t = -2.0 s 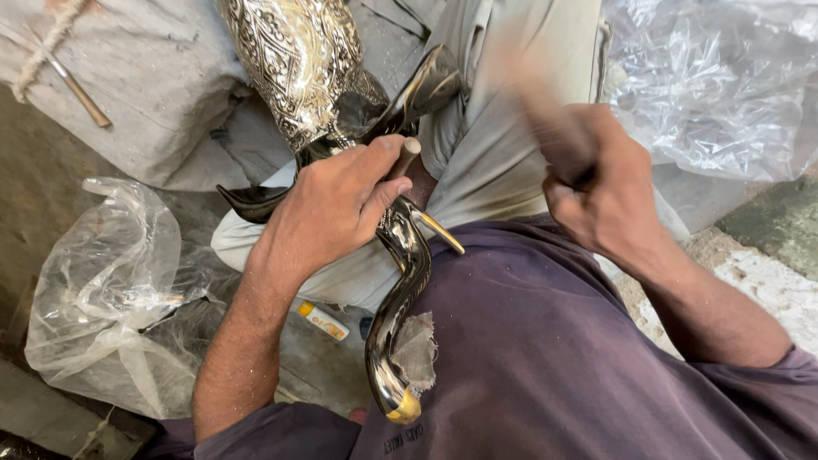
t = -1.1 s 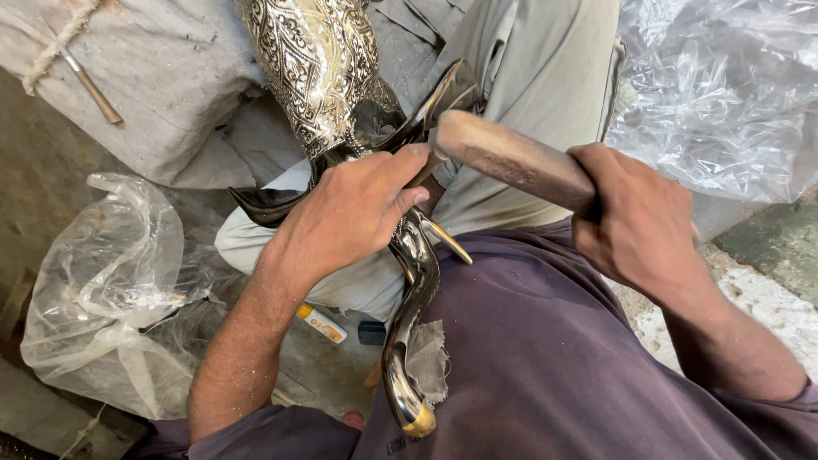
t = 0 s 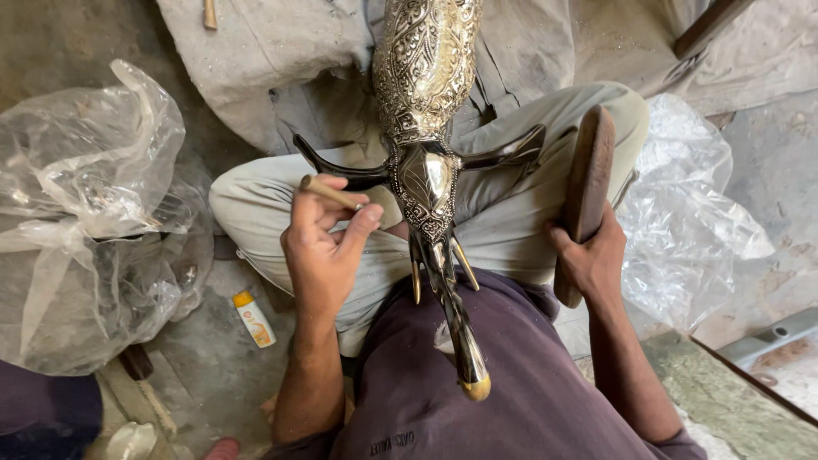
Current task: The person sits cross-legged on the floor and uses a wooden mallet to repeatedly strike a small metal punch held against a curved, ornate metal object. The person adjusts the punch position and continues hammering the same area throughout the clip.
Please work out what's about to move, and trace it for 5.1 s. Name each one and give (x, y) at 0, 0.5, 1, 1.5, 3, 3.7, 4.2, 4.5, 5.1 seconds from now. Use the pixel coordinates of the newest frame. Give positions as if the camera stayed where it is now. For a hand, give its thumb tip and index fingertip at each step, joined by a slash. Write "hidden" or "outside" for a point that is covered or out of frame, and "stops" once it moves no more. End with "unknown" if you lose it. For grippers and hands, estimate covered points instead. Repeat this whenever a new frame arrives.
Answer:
wooden mallet: (584, 204) (595, 137) (563, 131) (527, 70) (424, 149) (562, 158) (551, 220) (589, 153) (473, 155)
small metal punch: (335, 195) (404, 145) (428, 161) (402, 160) hidden (450, 172) (464, 163) (376, 187) (408, 182)
left hand: (374, 208)/(343, 184) (425, 181)/(402, 152) (428, 190)/(418, 155) (419, 191)/(398, 158) (389, 223)/(372, 221) (444, 198)/(442, 165) (435, 187)/(450, 161) (404, 198)/(385, 182) (401, 225)/(383, 221)
right hand: (556, 228)/(579, 205) (570, 206)/(597, 163) (598, 140)/(590, 104) (556, 121)/(558, 77) (479, 117)/(459, 86) (598, 175)/(595, 135) (577, 243)/(578, 211) (584, 203)/(602, 166) (486, 121)/(462, 93)

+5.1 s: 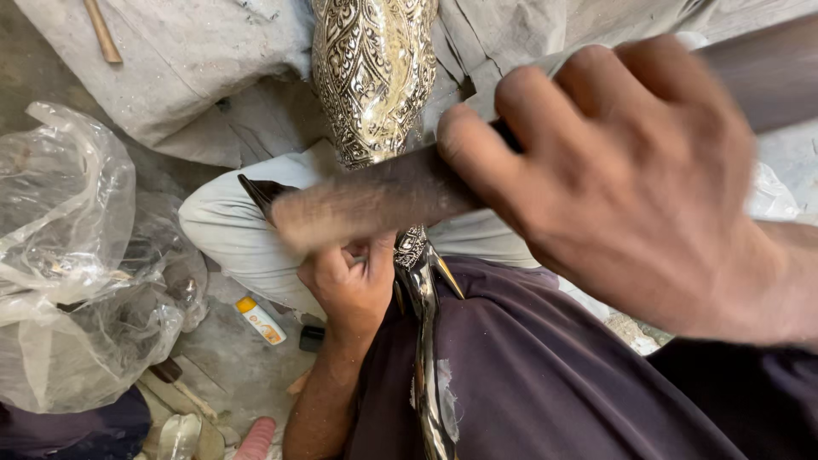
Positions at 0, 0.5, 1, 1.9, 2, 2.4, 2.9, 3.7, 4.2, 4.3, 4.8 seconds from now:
wooden mallet: (473, 166) (572, 122) (647, 94) (561, 104) (591, 66) (568, 27) (488, 115) (437, 193) (597, 106) (582, 105) (533, 125)
small metal punch: (394, 179) (425, 174) (443, 181) (415, 159) (413, 159) (398, 164) (378, 179) (380, 187) (381, 192) (391, 192) (395, 200)
left hand: (388, 220)/(367, 216) (433, 200)/(423, 154) (424, 213)/(432, 172) (426, 194)/(409, 146) (424, 199)/(406, 148) (412, 197)/(390, 150) (396, 207)/(368, 171) (389, 219)/(366, 215) (406, 212)/(377, 172) (412, 217)/(384, 172) (411, 219)/(389, 185)
right hand: (489, 121)/(460, 88) (641, 137)/(631, 77) (601, 171)/(614, 135) (596, 130)/(597, 78) (579, 129)/(582, 68) (597, 115)/(582, 70) (540, 120)/(526, 63) (578, 185)/(513, 123) (658, 127)/(664, 93) (673, 118)/(670, 82) (583, 134)/(561, 98)

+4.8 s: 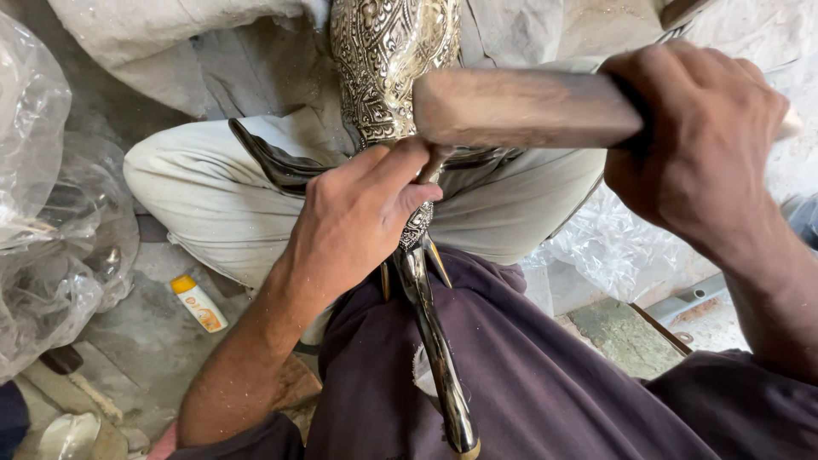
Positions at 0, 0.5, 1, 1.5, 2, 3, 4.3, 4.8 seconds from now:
wooden mallet: (575, 110) (408, 185) (465, 197) (431, 238) (473, 174) (602, 99) (618, 156) (594, 116)
small metal punch: (432, 166) hidden hidden hidden hidden (458, 142) (476, 184) (400, 183)
left hand: (444, 190)/(431, 148) (401, 216)/(389, 211) (401, 209)/(385, 214) (410, 199)/(392, 195) (418, 200)/(402, 187) (476, 169)/(457, 124) (444, 200)/(476, 167) (426, 195)/(406, 179)
right hand: (618, 124)/(612, 84) (580, 136)/(578, 89) (537, 172)/(538, 113) (546, 171)/(537, 102) (636, 128)/(611, 69) (570, 172)/(606, 132) (585, 192)/(599, 163) (615, 157)/(632, 105)

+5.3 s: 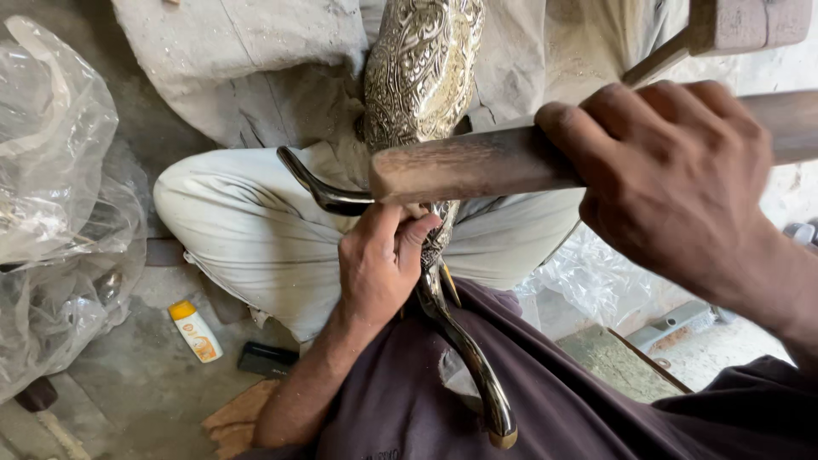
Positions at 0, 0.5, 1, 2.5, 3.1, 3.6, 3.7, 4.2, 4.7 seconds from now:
wooden mallet: (524, 160) (530, 165) (587, 133) (627, 186) (592, 232) (704, 207) (642, 207) (493, 96) (484, 129)
small metal punch: (415, 211) (406, 223) (384, 172) (496, 193) (488, 179) (492, 193) (495, 198) (406, 178) (405, 188)
left hand: (436, 217)/(418, 199) (432, 224)/(414, 221) (423, 184)/(387, 163) (469, 218)/(496, 182) (478, 205)/(504, 178) (467, 215)/(501, 177) (463, 213)/(501, 182) (430, 202)/(407, 175) (423, 202)/(402, 191)
right hand: (586, 138)/(573, 103) (604, 154)/(576, 119) (657, 146)/(647, 93) (619, 221)/(625, 198) (587, 253)/(606, 234) (613, 224)/(651, 198) (608, 203)/(632, 186) (587, 122)/(569, 97) (572, 124)/(554, 79)

